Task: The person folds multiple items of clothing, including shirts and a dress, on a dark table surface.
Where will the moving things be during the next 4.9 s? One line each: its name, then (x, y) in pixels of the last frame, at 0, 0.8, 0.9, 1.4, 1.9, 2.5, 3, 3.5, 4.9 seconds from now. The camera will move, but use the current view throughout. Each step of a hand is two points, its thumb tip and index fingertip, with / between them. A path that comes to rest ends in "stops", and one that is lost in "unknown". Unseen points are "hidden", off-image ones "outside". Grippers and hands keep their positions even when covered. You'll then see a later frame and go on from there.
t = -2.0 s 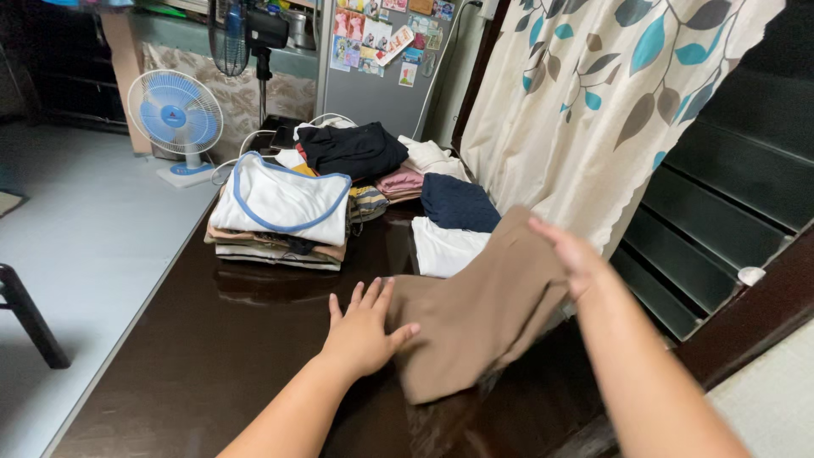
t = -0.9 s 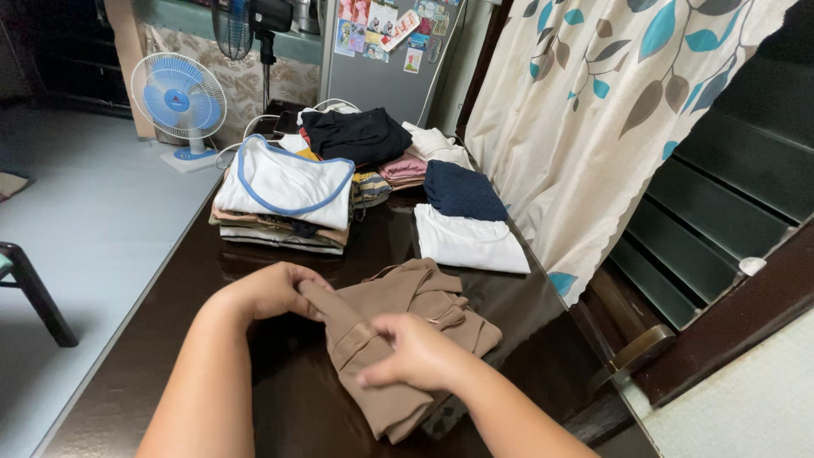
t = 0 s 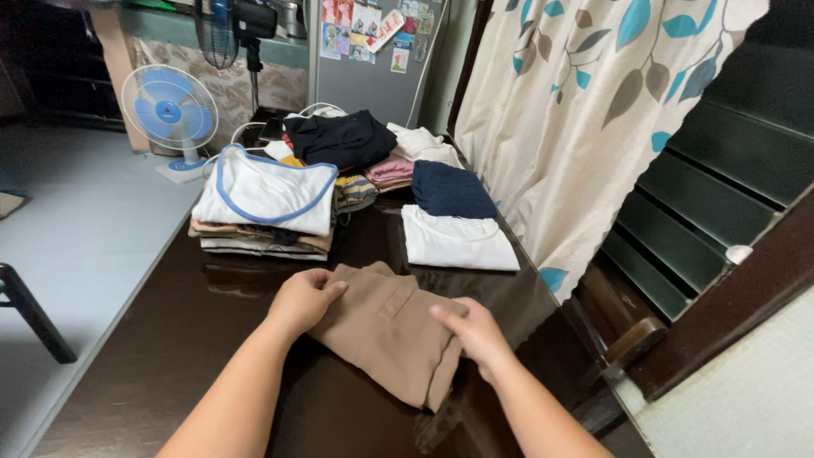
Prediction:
brown shorts: (385, 331) (384, 315) (389, 311) (428, 310) (401, 300) (392, 303) (392, 316) (386, 305) (375, 304)
left hand: (343, 288)/(334, 284) (338, 276)/(342, 273) (342, 269)/(343, 265) (342, 296)/(361, 269) (328, 241)/(341, 252) (337, 282)/(342, 253) (347, 295)/(339, 275) (419, 372)/(408, 298) (327, 291)/(307, 237)
right hand: (438, 312)/(443, 310) (413, 285)/(416, 285) (421, 268)/(419, 273) (496, 306)/(497, 314) (471, 277)/(462, 270) (436, 302)/(431, 286) (441, 303)/(448, 306) (423, 307)/(442, 265) (410, 309)/(417, 271)

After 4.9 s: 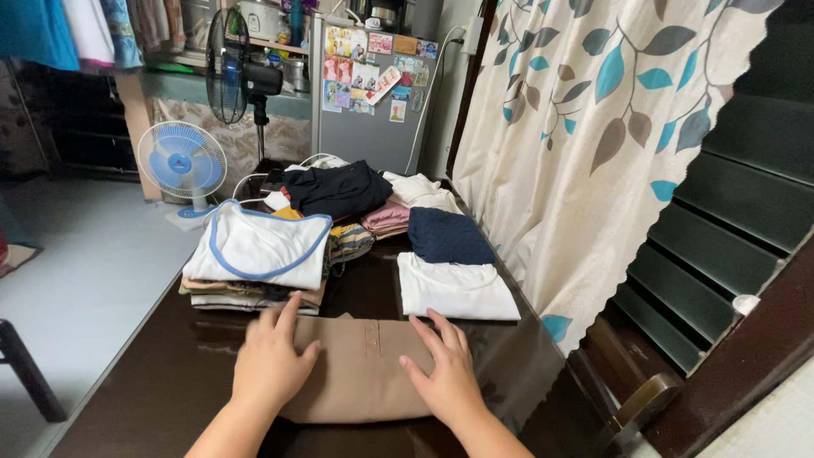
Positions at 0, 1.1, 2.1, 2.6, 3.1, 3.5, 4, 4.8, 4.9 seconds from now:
brown shorts: (359, 369) (356, 366) (448, 260) stops
light gray t-shirt: hidden hidden hidden hidden hidden (350, 234) (366, 218) (366, 132) (360, 141)
yellow and gray striped garment: (348, 240) (348, 240) (348, 240) (348, 240) (355, 219) (354, 199) (320, 184) stops
left hand: (316, 348)/(296, 291) (330, 365)/(300, 347) (412, 261)/(408, 246) (365, 252)/(364, 246) (369, 243)/(355, 221) (357, 236)/(324, 216) (360, 258)/(351, 238) (349, 239)/(315, 220) (328, 240)/(302, 225)
right hand: (403, 365)/(410, 323) (393, 378)/(400, 329) (480, 272)/(482, 249) (447, 248)/(448, 234) (348, 232)/(367, 232) (366, 205)/(381, 201) (368, 219)/(370, 199) (403, 99)/(411, 87) (405, 104)/(415, 94)

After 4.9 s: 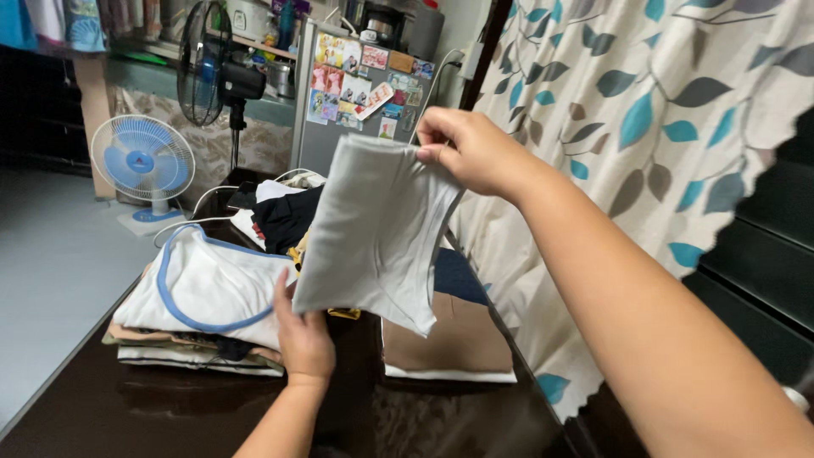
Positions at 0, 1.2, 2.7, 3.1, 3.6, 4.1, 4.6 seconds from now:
light gray t-shirt: (378, 232) hidden outside outside hidden (546, 385) hidden
left hand: (315, 298)/(285, 275) (485, 216)/(469, 166) (270, 94)/(233, 36) outside outside outside outside
right hand: (420, 151)/(433, 142) (496, 276)/(516, 172) (671, 153)/(655, 89) (684, 56)/(672, 38) (721, 38)/(702, 4) (734, 47)/(703, 32) outside

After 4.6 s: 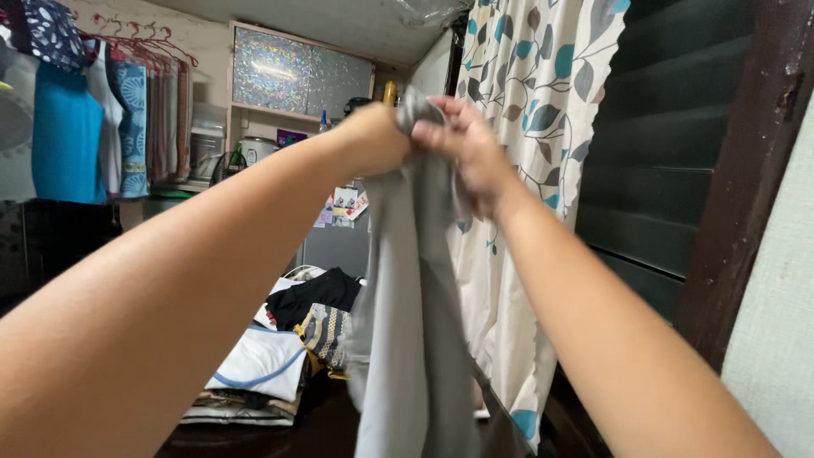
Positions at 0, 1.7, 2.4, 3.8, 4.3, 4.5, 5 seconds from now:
light gray t-shirt: (410, 305) (340, 315) (329, 454) outside outside outside outside
left hand: (421, 154)/(411, 151) (116, 134)/(105, 129) (122, 392)/(114, 387) outside (280, 444)/(267, 431) (280, 446)/(264, 425) (262, 442)/(254, 422)
right hand: (423, 148)/(425, 125) (541, 236)/(526, 227) (529, 439)/(533, 440) outside outside/(420, 435) (426, 452)/(424, 420) (458, 452)/(462, 442)

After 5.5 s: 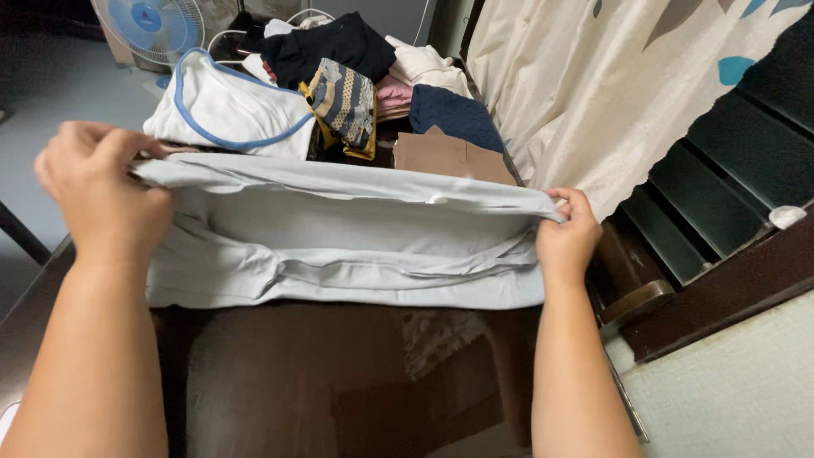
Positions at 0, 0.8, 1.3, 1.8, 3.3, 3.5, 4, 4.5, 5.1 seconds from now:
light gray t-shirt: (343, 232) (326, 276) (316, 281) (318, 279) (318, 279) (318, 279) (316, 264) (324, 251) (320, 255)
left hand: (156, 173)/(158, 164) (191, 200)/(167, 160) (296, 230)/(289, 198) (306, 224)/(302, 197) (309, 228)/(305, 200) (319, 250)/(309, 202) (340, 367)/(374, 279) (361, 297)/(367, 280) (357, 312)/(378, 282)
right hand: (552, 217)/(553, 195) (534, 231)/(528, 211) unknown

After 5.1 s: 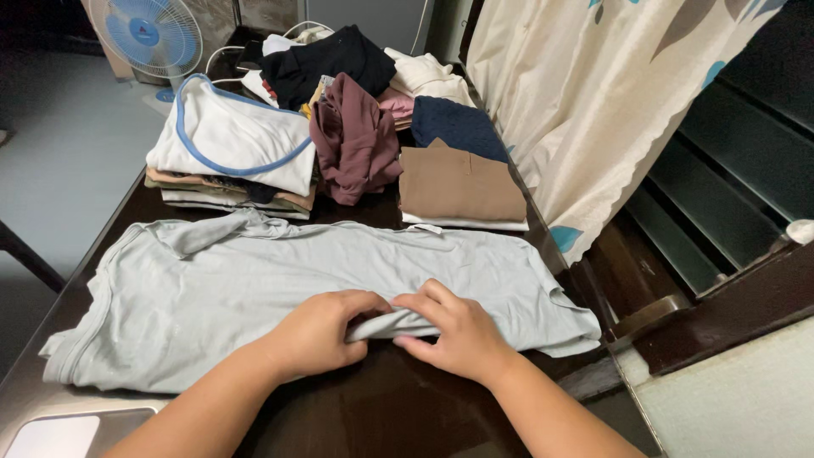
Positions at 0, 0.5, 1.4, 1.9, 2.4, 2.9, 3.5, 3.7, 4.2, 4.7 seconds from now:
light gray t-shirt: (324, 290) (318, 273) (319, 277) (335, 284) (340, 307) (342, 302) (339, 305) (341, 309) (333, 303) (328, 283)
left hand: (364, 346)/(385, 313) (365, 320)/(371, 294) (375, 326)/(371, 301) (161, 339)/(164, 279) (289, 280)/(264, 233) (322, 268)/(324, 228) (244, 238)/(252, 217) (166, 240)/(174, 203) (179, 332)/(188, 318) (358, 332)/(387, 290)
right hand: (404, 339)/(399, 304) (426, 294)/(411, 276) (427, 309)/(413, 301) (427, 347)/(428, 321) (464, 296)/(475, 257) (439, 285)/(430, 252) (484, 262)/(492, 258) (488, 266)/(496, 259) (470, 349)/(456, 329) (448, 264)/(440, 250)

